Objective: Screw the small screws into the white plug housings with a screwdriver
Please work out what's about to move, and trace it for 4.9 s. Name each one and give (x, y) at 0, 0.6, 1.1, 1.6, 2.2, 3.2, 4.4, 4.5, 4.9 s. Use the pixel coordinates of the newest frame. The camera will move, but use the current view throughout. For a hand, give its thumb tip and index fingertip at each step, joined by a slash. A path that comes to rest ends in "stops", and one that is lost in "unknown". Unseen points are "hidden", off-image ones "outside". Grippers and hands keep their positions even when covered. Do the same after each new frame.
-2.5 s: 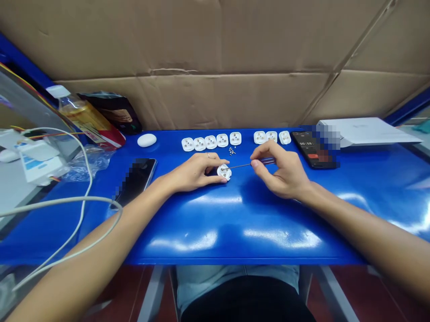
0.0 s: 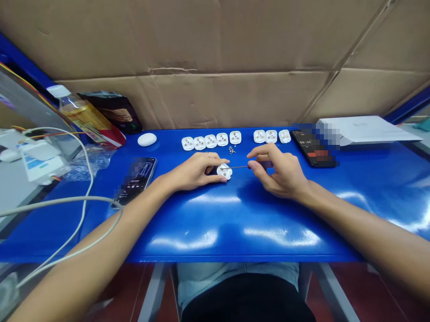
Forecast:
red-handled screwdriver: (253, 165) (251, 166) (251, 165) (251, 165) (249, 166) (248, 163) (253, 152) (253, 152) (249, 154)
left hand: (229, 181)/(233, 166) (228, 182)/(233, 167) (228, 181)/(233, 167) (229, 183)/(231, 174) (228, 183)/(228, 177) (229, 183)/(229, 173) (226, 172)/(228, 159) (226, 165)/(226, 157) (225, 159)/(224, 150)
right hand: (250, 165)/(248, 158) (250, 165)/(248, 159) (250, 165)/(246, 159) (250, 162)/(250, 160) (247, 166)/(247, 164) (249, 168)/(248, 163) (251, 153)/(250, 152) stops

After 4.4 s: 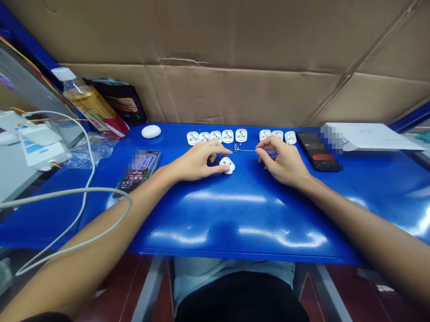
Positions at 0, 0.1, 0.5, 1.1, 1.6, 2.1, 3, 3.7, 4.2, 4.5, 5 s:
red-handled screwdriver: (259, 151) (260, 151) (257, 152) (257, 154) (258, 160) (258, 162) (258, 159) (257, 159) (256, 166) stops
small screw: hidden hidden (226, 150) (229, 153) (234, 160) (234, 162) (232, 157) (232, 157) (232, 166) stops
left hand: (232, 169)/(234, 156) (232, 162)/(231, 154) (232, 156)/(230, 146) (232, 158)/(230, 153) (235, 164)/(235, 161) (233, 173)/(236, 156) (235, 161)/(233, 160) (234, 162)/(234, 159) (231, 176)/(232, 161) stops
right hand: (257, 152)/(257, 151) (257, 152)/(257, 150) (258, 153)/(257, 152) (259, 157)/(257, 156) (257, 163)/(255, 163) (258, 163)/(256, 165) (258, 162)/(257, 163) (257, 162)/(256, 162) (256, 169)/(255, 169) stops

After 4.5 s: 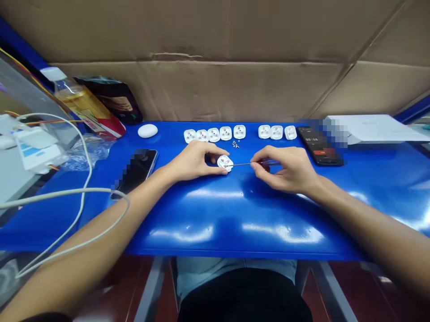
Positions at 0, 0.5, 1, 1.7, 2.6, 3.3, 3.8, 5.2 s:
right hand: (254, 168)/(253, 168) (255, 168)/(253, 167) (254, 167)/(253, 168) (254, 168)/(252, 167) (254, 163)/(254, 160) (254, 165)/(256, 163) (256, 164)/(255, 157) (254, 149)/(259, 157)

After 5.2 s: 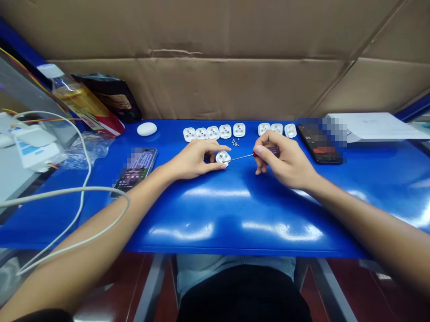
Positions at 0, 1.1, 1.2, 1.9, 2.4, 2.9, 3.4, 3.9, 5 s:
red-handled screwdriver: (253, 155) (252, 162) (253, 162) (260, 152) (261, 150) (260, 153) (256, 159) stops
small screw: hidden hidden hidden (229, 150) (228, 149) (230, 153) (228, 159) (228, 162) hidden
left hand: (229, 167)/(233, 152) (229, 167)/(231, 152) (229, 167)/(231, 153) (232, 156)/(228, 152) (229, 152)/(229, 153) (230, 157)/(232, 157) (226, 169)/(231, 150) stops
right hand: (254, 147)/(258, 155) (252, 167)/(255, 164) (252, 167)/(255, 162) (261, 155)/(265, 153) (263, 153)/(267, 150) (261, 159)/(264, 155) (259, 164)/(259, 162) (257, 167)/(257, 165) (256, 163)/(254, 158)

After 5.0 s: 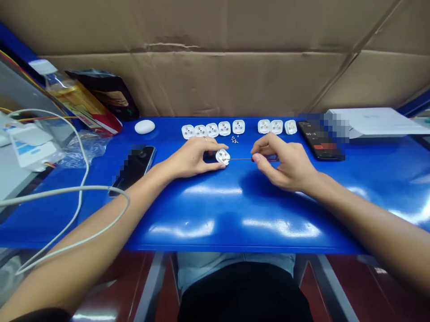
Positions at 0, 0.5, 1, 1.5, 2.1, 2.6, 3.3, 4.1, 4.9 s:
right hand: (255, 160)/(253, 155) (252, 159)/(254, 154) (256, 150)/(258, 145) (253, 153)/(258, 142) (254, 155)/(257, 144) (256, 152)/(256, 145) (254, 154)/(256, 144) (254, 150)/(256, 145) (252, 155)/(256, 148)

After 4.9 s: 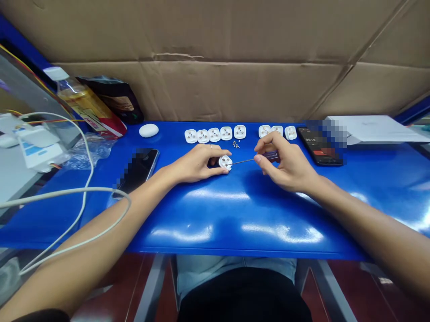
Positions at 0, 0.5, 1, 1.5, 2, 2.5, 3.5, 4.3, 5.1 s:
red-handled screwdriver: (255, 159) (255, 163) (258, 157) (262, 144) (261, 144) (259, 145) (258, 151) (257, 157) (257, 158)
small screw: hidden hidden hidden hidden hidden (228, 145) (230, 150) (231, 158) (230, 160)
left hand: (229, 171)/(234, 158) (232, 174)/(234, 165) (234, 176)/(235, 164) (228, 170)/(237, 150) (230, 162)/(232, 147) (232, 152)/(229, 147) (230, 152)/(233, 152) (231, 170)/(234, 153) (230, 170)/(235, 153)
right hand: (254, 159)/(258, 153) (253, 166)/(254, 165) (253, 153)/(264, 162) (261, 140)/(266, 147) (261, 140)/(265, 147) (260, 145)/(263, 152) (259, 156)/(257, 155) (260, 160)/(258, 160) (260, 161)/(258, 161)

